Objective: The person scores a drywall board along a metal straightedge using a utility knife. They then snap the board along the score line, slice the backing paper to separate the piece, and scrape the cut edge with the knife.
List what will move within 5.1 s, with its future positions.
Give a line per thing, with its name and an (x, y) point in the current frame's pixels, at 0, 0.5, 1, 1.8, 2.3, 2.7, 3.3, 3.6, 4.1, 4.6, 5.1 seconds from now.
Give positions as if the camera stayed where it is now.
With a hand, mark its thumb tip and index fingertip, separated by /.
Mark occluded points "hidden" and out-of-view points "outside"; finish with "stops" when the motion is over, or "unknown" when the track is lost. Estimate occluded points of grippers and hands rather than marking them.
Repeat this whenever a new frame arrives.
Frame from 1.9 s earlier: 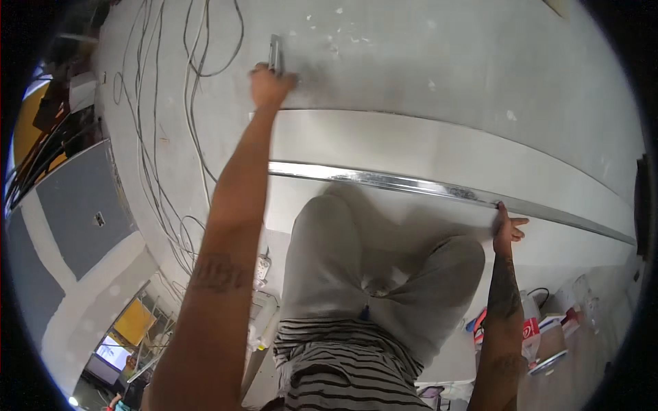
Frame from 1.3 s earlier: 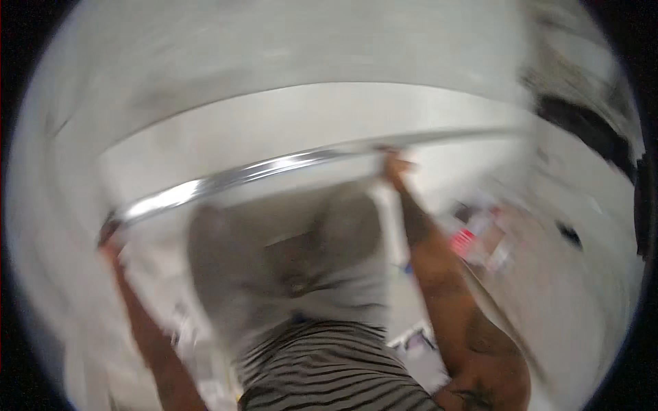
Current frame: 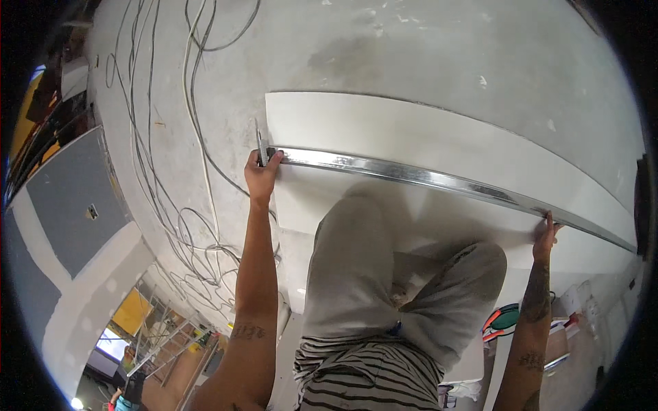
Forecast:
utility knife: (261, 146) (259, 150) (256, 151) (250, 152) (250, 152) (250, 151) (239, 149) (245, 141) (243, 134) (240, 131) (240, 130)
long metal straightedge: (437, 180) (431, 182) (430, 185) (430, 188) (431, 186) (431, 187) (505, 197) (518, 198) (531, 201) stops
left hand: (279, 149)/(275, 151) (277, 152)/(271, 154) (274, 153)/(268, 155) (273, 152)/(268, 154) (273, 153)/(268, 154) (274, 153)/(268, 154) (256, 150)/(241, 150) (261, 142)/(250, 149) (257, 133)/(248, 146) (249, 138)/(250, 141) (258, 127)/(255, 139)
right hand: (548, 213)/(559, 213) (548, 215)/(556, 213) (547, 217)/(555, 218) (548, 218)/(556, 221) (546, 217)/(556, 215) (545, 218)/(552, 215) (534, 204)/(549, 218) (539, 204)/(552, 219) (559, 211)/(564, 225) (552, 209)/(563, 223) (551, 209)/(562, 222)

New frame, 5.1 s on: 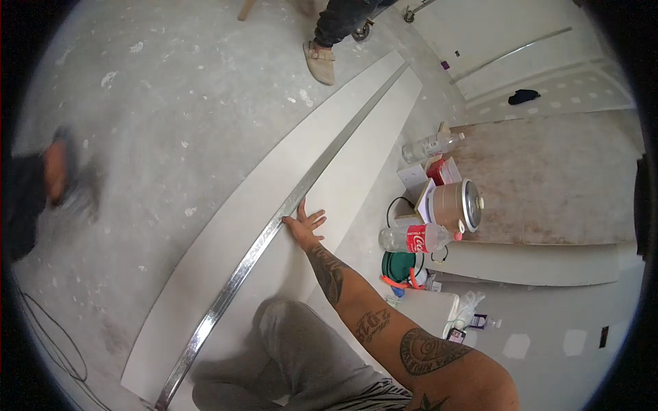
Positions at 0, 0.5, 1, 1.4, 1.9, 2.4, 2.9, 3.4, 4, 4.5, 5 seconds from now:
utility knife: (148, 405) (148, 405) (147, 405) hidden hidden hidden hidden (155, 400) (158, 404) (158, 410) (158, 357)
long metal straightedge: (271, 230) (271, 229) (271, 229) (270, 225) (269, 225) (270, 222) (270, 224) (223, 309) (207, 337) (215, 329) (230, 291)
left hand: (151, 394)/(160, 401) (153, 392)/(159, 399) (152, 388)/(155, 395) (145, 375)/(145, 383) (140, 366)/(137, 374) (139, 363)/(134, 371) (141, 368)/(134, 374) (166, 397)/(164, 405) (165, 398)/(166, 403) (158, 410)/(159, 406) (165, 366)/(156, 353)
right hand: (281, 216)/(306, 197) (280, 215)/(306, 196) (280, 215)/(307, 197) (278, 216)/(305, 197) (278, 216)/(302, 196) (278, 216)/(303, 196) (277, 215)/(302, 197) (243, 294)/(253, 257) (218, 320)/(240, 277) (214, 325)/(239, 279) (204, 330)/(231, 283)

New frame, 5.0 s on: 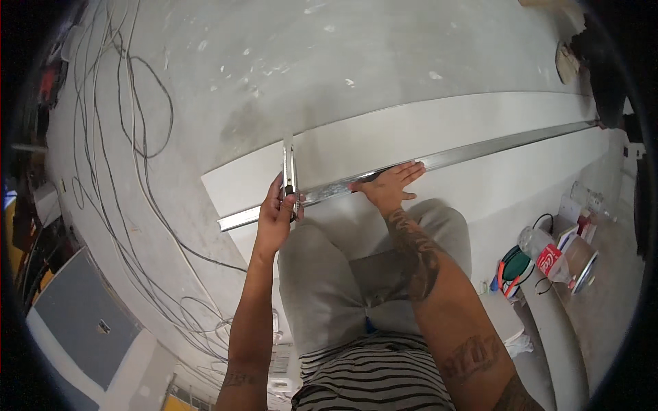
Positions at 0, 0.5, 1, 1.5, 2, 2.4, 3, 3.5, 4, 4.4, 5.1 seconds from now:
utility knife: (289, 175) (332, 170) (356, 175) (341, 183) (283, 203) (244, 215) (176, 224) (355, 175) (354, 177) (256, 212) (283, 178)
long metal straightedge: (411, 167) (420, 165) (429, 162) (427, 164) (424, 165) (395, 175) (392, 177) (429, 163) (429, 163) (404, 171) (472, 151)
left hand: (292, 189)/(286, 171) (325, 181)/(321, 175) (352, 181)/(338, 182) (343, 191)/(322, 191) (280, 211)/(270, 206) (241, 224)/(231, 221) (183, 232)/(173, 229) (353, 180)/(338, 183) (355, 189)/(337, 188) (255, 220)/(243, 217) (289, 191)/(276, 176)

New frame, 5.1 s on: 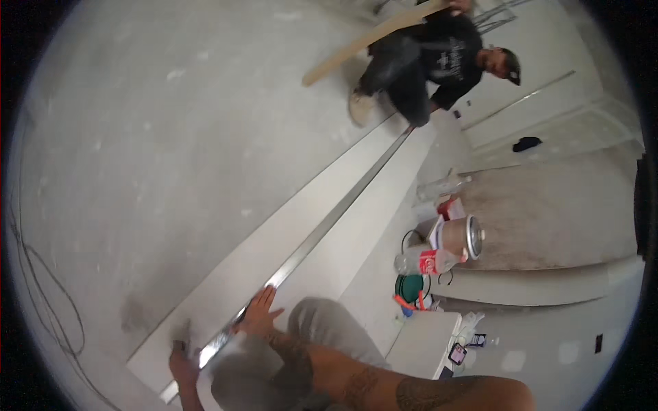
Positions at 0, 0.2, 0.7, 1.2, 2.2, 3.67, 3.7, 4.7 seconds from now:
utility knife: (185, 344) (201, 324) (197, 328) (197, 327) (312, 212) (301, 245) (299, 248) (250, 288)
long metal straightedge: (306, 248) (315, 237) (325, 224) (317, 232) (330, 221) (313, 239) (311, 241) (304, 251)
left hand: (195, 352)/(179, 345) (213, 343)/(195, 330) (210, 346)/(191, 332) (207, 346)/(188, 328) (312, 217)/(303, 218) (306, 251)/(296, 253) (302, 255)/(292, 257) (250, 303)/(240, 297)
right hand: (232, 325)/(266, 287) (230, 322)/(263, 288) (229, 322)/(260, 291) (288, 260)/(318, 233) (288, 264)/(315, 232) (294, 261)/(316, 232) (294, 262)/(318, 232) (289, 265)/(322, 230)

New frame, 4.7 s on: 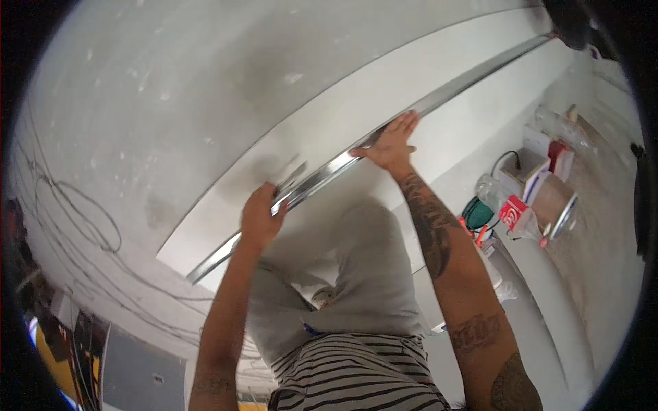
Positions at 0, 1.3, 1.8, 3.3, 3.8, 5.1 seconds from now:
utility knife: (289, 180) (453, 58) (494, 56) (346, 154) (224, 249) (404, 86)
long metal straightedge: (375, 137) (469, 76) (471, 79) (411, 114) (382, 135) (452, 83)
left hand: (284, 200)/(273, 192) (455, 64)/(444, 57) (497, 59)/(482, 57) (350, 163)/(333, 159) (229, 255)/(218, 254) (409, 109)/(400, 85)
right hand: (350, 151)/(408, 113) (424, 102)/(462, 78) (418, 102)/(455, 79) (423, 102)/(465, 75) (427, 104)/(467, 74) (478, 72)/(492, 65)

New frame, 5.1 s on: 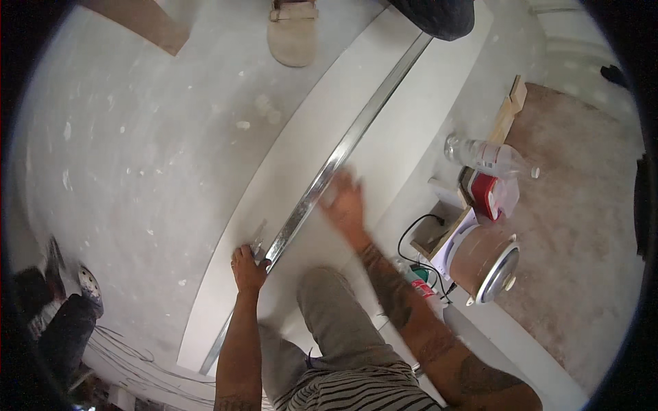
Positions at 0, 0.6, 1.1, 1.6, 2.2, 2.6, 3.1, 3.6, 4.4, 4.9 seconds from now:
utility knife: (256, 242) (259, 249) (351, 84) (403, 49) (405, 54) (371, 102) (296, 218) (381, 59) (406, 52) (363, 109)
long metal straightedge: (311, 199) (318, 192) (344, 152) (392, 90) (415, 53) (387, 90) (333, 170) (350, 139) (415, 54) (386, 90)
left hand: (267, 259)/(250, 247) (268, 261)/(252, 251) (347, 98)/(339, 96) (402, 56)/(393, 59) (403, 67)/(398, 68) (370, 115)/(363, 115) (293, 228)/(285, 224) (380, 71)/(373, 64) (402, 67)/(397, 66) (361, 124)/(353, 123)
right hand: (312, 194)/(336, 163) (350, 146)/(380, 97) (347, 149)/(378, 99) (345, 134)/(371, 100) (343, 133)/(357, 104) (353, 139)/(369, 101) (348, 146)/(377, 98) (348, 147)/(375, 101) (344, 144)/(354, 110) (349, 137)/(373, 98)

